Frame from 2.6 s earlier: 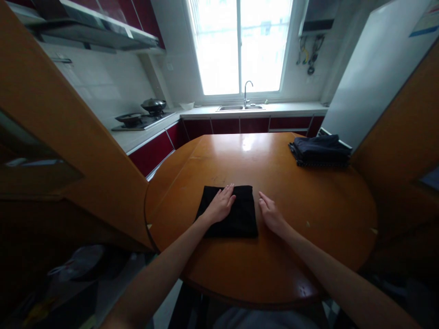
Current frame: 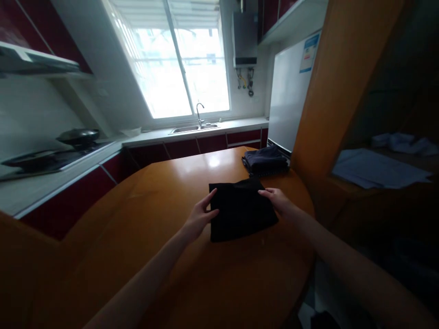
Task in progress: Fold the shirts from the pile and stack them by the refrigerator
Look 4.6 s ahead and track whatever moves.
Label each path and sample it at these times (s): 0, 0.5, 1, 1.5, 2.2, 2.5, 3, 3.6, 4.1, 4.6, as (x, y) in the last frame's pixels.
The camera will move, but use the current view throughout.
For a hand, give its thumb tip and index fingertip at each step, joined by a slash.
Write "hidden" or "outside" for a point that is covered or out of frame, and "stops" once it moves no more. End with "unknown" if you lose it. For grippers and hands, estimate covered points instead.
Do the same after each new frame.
black shirt with white stripes: (241, 209) (263, 151) (266, 146) (265, 151) (263, 154) stops
left hand: (222, 211)/(215, 189) (245, 152)/(241, 140) (252, 148)/(247, 141) (256, 154)/(251, 148) (270, 173)/(269, 160) (270, 173)/(270, 160) (227, 189)/(225, 180) (208, 224)/(210, 211) stops
right hand: (258, 193)/(257, 195) (274, 143)/(274, 145) (273, 141)/(273, 143) (272, 146)/(273, 149) (263, 148)/(266, 145) (263, 145)/(266, 144) (239, 168)/(237, 161) (209, 222)/(207, 210) stops

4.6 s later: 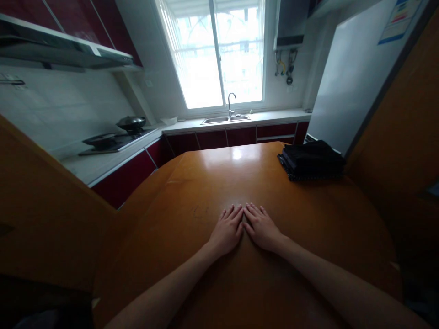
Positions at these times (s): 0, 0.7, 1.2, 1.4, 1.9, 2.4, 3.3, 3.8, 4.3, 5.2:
black shirt with white stripes: (313, 154) (313, 154) (313, 154) (313, 154) (313, 154) (310, 151) (244, 192) (251, 193) (248, 199) (229, 204)
left hand: (242, 225)/(245, 210) (241, 225)/(245, 210) (239, 226)/(245, 210) (238, 224)/(244, 209) (240, 218)/(242, 218) (241, 217)/(234, 227) (231, 209)/(227, 197) (240, 217)/(233, 194) (228, 170)/(231, 171) (207, 211)/(210, 214)
right hand: (244, 225)/(243, 208) (245, 225)/(242, 209) (246, 226)/(242, 209) (245, 225)/(241, 208) (252, 209)/(247, 208) (289, 163)/(288, 161) (241, 177)/(242, 183) (272, 190)/(273, 190) (282, 181)/(279, 185) (257, 210)/(251, 209)

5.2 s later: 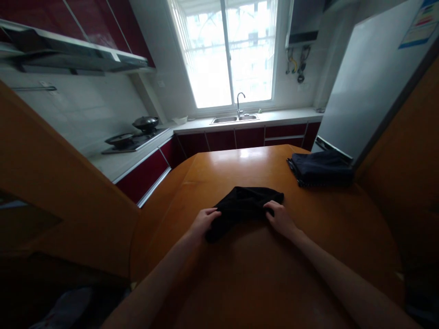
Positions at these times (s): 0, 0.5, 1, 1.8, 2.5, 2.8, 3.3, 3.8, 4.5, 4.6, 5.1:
black shirt with white stripes: (243, 207) (233, 207) (223, 217) (226, 259) (214, 238) (196, 206) (181, 198) (162, 210) stops
left hand: (223, 213)/(225, 215) (191, 193)/(192, 191) (217, 219)/(219, 213) (205, 229)/(207, 224) (216, 191)/(214, 183) (208, 169)/(208, 162) (207, 210)/(212, 199) (222, 210)/(219, 197) (236, 198)/(238, 192) (240, 200)/(242, 196) (236, 196)/(238, 195)
right hand: (268, 213)/(262, 211) (267, 223)/(259, 227) (257, 251)/(245, 257) (256, 231)/(251, 235) (262, 223)/(256, 225) (260, 226)/(255, 229) (261, 226)/(256, 229) (262, 226)/(256, 229) (264, 217)/(258, 216) (272, 204)/(266, 201) (306, 168)/(308, 168)

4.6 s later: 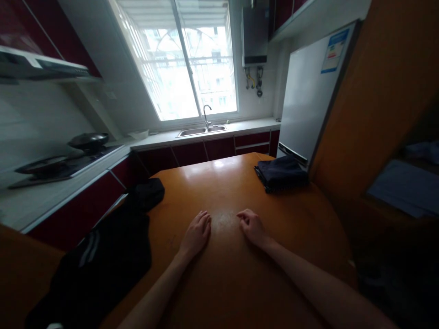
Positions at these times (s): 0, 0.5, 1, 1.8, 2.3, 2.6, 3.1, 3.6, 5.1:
navy blue shirt: (281, 171) (281, 171) (278, 169) (207, 242) (204, 244) (208, 241) (210, 247) (205, 287) (232, 281)
left hand: (209, 222)/(211, 216) (204, 218)/(207, 216) (205, 219)/(208, 218) (178, 211)/(194, 214) (161, 230)/(170, 218) (186, 228)/(183, 215) (171, 245)/(178, 228) (175, 298)/(190, 276) (165, 217)/(167, 213)
right hand: (242, 220)/(236, 217) (271, 175)/(272, 175) (290, 177)/(289, 172) (207, 247)/(196, 250) (233, 218)/(231, 208) (236, 214)/(236, 204) (249, 217)/(249, 216) (257, 232)/(254, 224) (299, 239)/(297, 246)

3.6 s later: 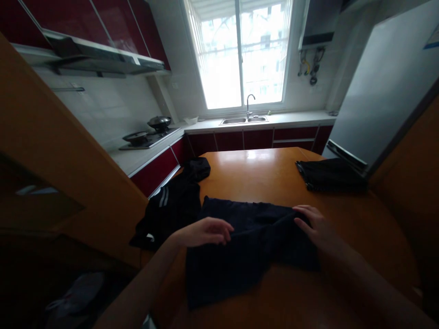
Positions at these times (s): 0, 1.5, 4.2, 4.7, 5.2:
navy blue shirt: (248, 243) (270, 247) (192, 188) stops
plain black shirt: (331, 173) (331, 173) (332, 170) (304, 165) (279, 189)
left hand: (225, 242)/(233, 233) (216, 185)/(217, 183) (195, 187)/(198, 186) (208, 189)/(208, 181) (262, 198)/(255, 185)
right hand: (295, 218)/(292, 211) (341, 239)/(338, 245) (315, 177)/(316, 175) (302, 164)/(300, 167) (288, 169)/(288, 172)

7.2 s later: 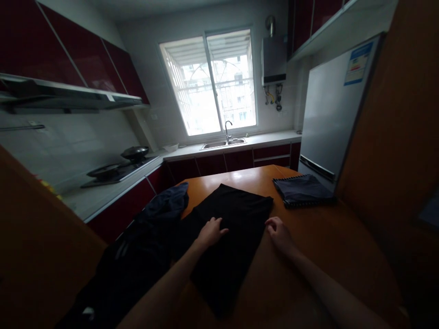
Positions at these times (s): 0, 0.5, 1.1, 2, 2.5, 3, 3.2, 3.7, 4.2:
plain black shirt: (226, 234) (233, 236) (236, 234) (190, 153) (157, 237) (153, 238) stops
left hand: (226, 230)/(224, 222) (273, 253)/(280, 243) (285, 252)/(277, 238) (159, 102)/(175, 121) (109, 268)/(128, 255) (165, 283)/(165, 264) (158, 275)/(160, 259) (215, 249)/(220, 244) (222, 239)/(226, 238)
right hand: (270, 226)/(266, 226) (297, 206)/(293, 205) (301, 209)/(298, 206) (302, 212)/(299, 209) (289, 220)/(286, 217) (280, 228)/(277, 226) (280, 223)/(276, 220) (293, 198)/(294, 196) (288, 201)/(285, 203)

